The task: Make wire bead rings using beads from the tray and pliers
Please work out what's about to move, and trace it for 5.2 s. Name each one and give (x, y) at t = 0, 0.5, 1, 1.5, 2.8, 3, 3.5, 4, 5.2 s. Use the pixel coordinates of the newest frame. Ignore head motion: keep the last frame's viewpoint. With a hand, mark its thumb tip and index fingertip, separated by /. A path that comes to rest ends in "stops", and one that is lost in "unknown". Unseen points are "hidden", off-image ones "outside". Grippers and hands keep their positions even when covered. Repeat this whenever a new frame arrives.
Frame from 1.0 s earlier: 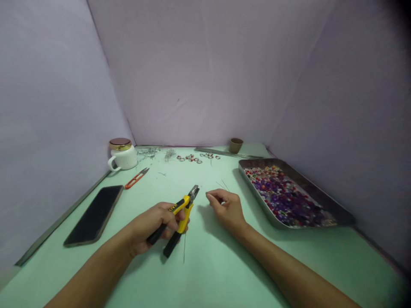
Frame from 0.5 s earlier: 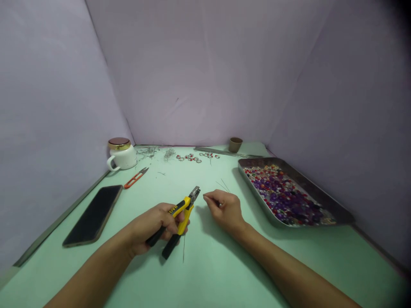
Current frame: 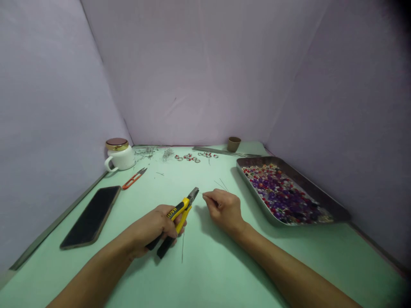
yellow and black pliers: (183, 210) (183, 208) (181, 205) (156, 193) (152, 193) stops
thin metal wire: (201, 195) (201, 195) (201, 194) (193, 206) (184, 212) (185, 213) (185, 214) (185, 214) (177, 204)
left hand: (174, 238)/(176, 225) (176, 238)/(177, 226) (178, 228)/(174, 221) (159, 201)/(154, 201) (172, 223)/(174, 225) (173, 220)/(175, 222) (183, 215)/(184, 219) (183, 213)/(180, 217) (172, 206)/(169, 210)
right hand: (207, 198)/(203, 200) (207, 199)/(203, 200) (207, 196)/(203, 198) (198, 199)/(198, 205) (198, 215)/(193, 217) (198, 216)/(198, 220) (191, 210)/(193, 214) (217, 281)/(218, 279) unknown

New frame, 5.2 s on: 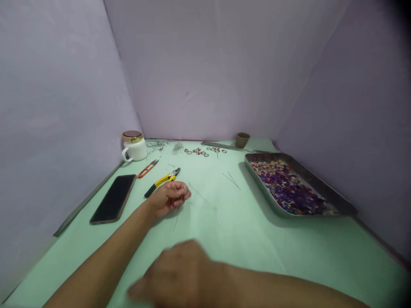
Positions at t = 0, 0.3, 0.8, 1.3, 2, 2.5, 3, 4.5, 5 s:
thin metal wire: (191, 190) (199, 200) (200, 198) (200, 200) (200, 201) (200, 203) (201, 200) (200, 205) (197, 207)
left hand: (186, 191)/(183, 195) (195, 203)/(191, 207) (198, 198)/(198, 203) (198, 201)/(199, 206) (196, 204)/(198, 209) (197, 206)/(197, 213) (199, 200)/(199, 204) (200, 208)/(200, 211) (196, 205)/(196, 208)

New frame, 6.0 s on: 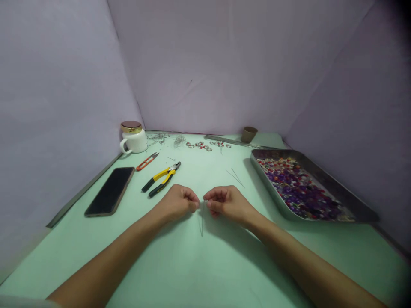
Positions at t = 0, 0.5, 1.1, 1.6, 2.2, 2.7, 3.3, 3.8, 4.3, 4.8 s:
yellow and black pliers: (164, 175) (164, 175) (171, 176) (198, 182) (207, 189) (208, 189) (209, 189) (209, 191) (209, 191) (202, 184)
thin metal wire: (202, 204) (212, 190) (222, 179) (233, 170) (236, 168) (233, 172) (232, 172) (231, 173) (228, 170) (234, 165)
left hand: (198, 207)/(199, 207) (177, 185)/(177, 185) (163, 190)/(167, 184) (188, 214)/(201, 202) (190, 216)/(216, 192) (190, 216)/(217, 195) (191, 216)/(219, 197) (191, 216)/(215, 203) (191, 217)/(213, 205) (182, 206)/(205, 189)
right hand: (207, 206)/(205, 202) (215, 193)/(213, 189) (229, 181)/(221, 178) (238, 171)/(235, 165) (240, 167)/(238, 161) (236, 173)/(234, 164) (235, 172)/(234, 164) (234, 174)/(232, 165) (232, 173)/(230, 167) (235, 168)/(236, 161)

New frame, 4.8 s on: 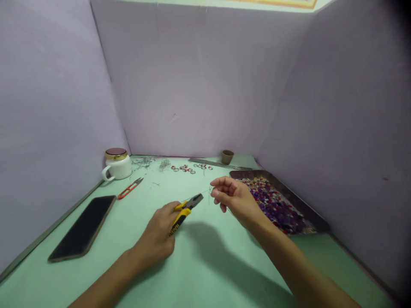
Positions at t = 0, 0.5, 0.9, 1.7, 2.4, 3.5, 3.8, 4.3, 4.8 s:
yellow and black pliers: (184, 210) (180, 207) (175, 207) (171, 207) (173, 207) (170, 200) stops
thin metal wire: (211, 190) (207, 195) (197, 207) (186, 236) (180, 233) (180, 223) stops
left hand: (165, 236)/(188, 215) (165, 233)/(184, 213) (183, 220)/(187, 217) (183, 238)/(187, 232) (180, 231)/(178, 237) (175, 221)/(174, 225) (175, 223)/(175, 229) stops
right hand: (211, 193)/(212, 186) (210, 198)/(208, 192) (200, 211)/(199, 205) (191, 242)/(194, 218) (185, 230)/(183, 229) (182, 222)/(183, 220) (182, 224)/(182, 221) (184, 222)/(184, 226) (185, 220)/(181, 224)

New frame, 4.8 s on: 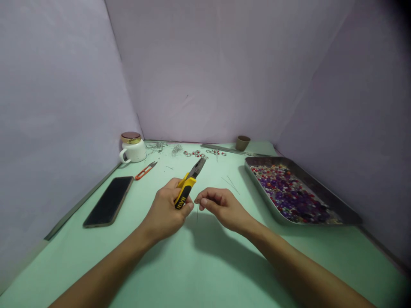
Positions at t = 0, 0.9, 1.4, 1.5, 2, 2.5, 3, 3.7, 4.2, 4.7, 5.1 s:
yellow and black pliers: (188, 182) (191, 185) (191, 186) (191, 186) (190, 187) (154, 179) (175, 187) (169, 191) stops
thin metal wire: (195, 204) (196, 208) (196, 206) (196, 205) (199, 211) (220, 177) (215, 182) (204, 197) (202, 196) (203, 195) (210, 188)
left hand: (191, 202)/(193, 208) (191, 203)/(193, 210) (191, 203)/(194, 210) (191, 203)/(194, 209) (192, 201)/(195, 205) (173, 183)/(171, 177) (180, 192)/(173, 193) (204, 211)/(205, 220) (201, 210)/(201, 220) (200, 212)/(201, 219) (182, 200)/(183, 203)
right hand: (201, 201)/(196, 204) (206, 207)/(199, 212) (202, 206)/(199, 211) (202, 203)/(201, 211) (203, 205)/(202, 212) (225, 175)/(221, 179) (219, 180)/(216, 184) (207, 192)/(204, 195) (204, 196)/(201, 193) (203, 197)/(204, 192) (210, 190)/(214, 181)

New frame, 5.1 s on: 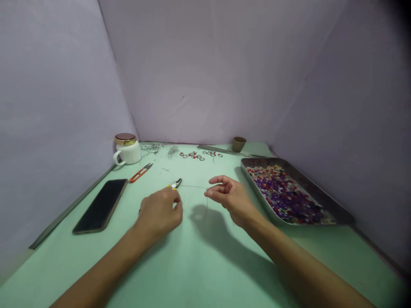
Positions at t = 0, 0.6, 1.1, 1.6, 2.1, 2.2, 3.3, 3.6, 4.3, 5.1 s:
yellow and black pliers: (171, 187) (183, 193) (199, 198) (198, 200) (199, 201) (199, 202) (198, 203) (196, 201) (162, 187) (152, 192)
thin metal wire: (206, 191) (216, 183) (217, 184) (218, 187) (216, 188) (217, 189) (215, 187) (217, 186) (211, 190) (189, 197)
left hand: (178, 204)/(179, 206) (170, 215)/(180, 209) (179, 225)/(203, 211) (178, 225)/(201, 214) (177, 227)/(195, 219) (178, 226)/(193, 219) (182, 224)/(195, 219) (177, 224)/(197, 215) (166, 190)/(163, 189) (189, 199)/(194, 202)
right hand: (206, 193)/(210, 184) (216, 184)/(221, 172) (219, 184)/(223, 172) (219, 189)/(223, 175) (218, 191)/(225, 178) (218, 192)/(225, 179) (217, 191)/(222, 179) (219, 188)/(225, 178) (212, 194)/(219, 184) (192, 226)/(193, 189)

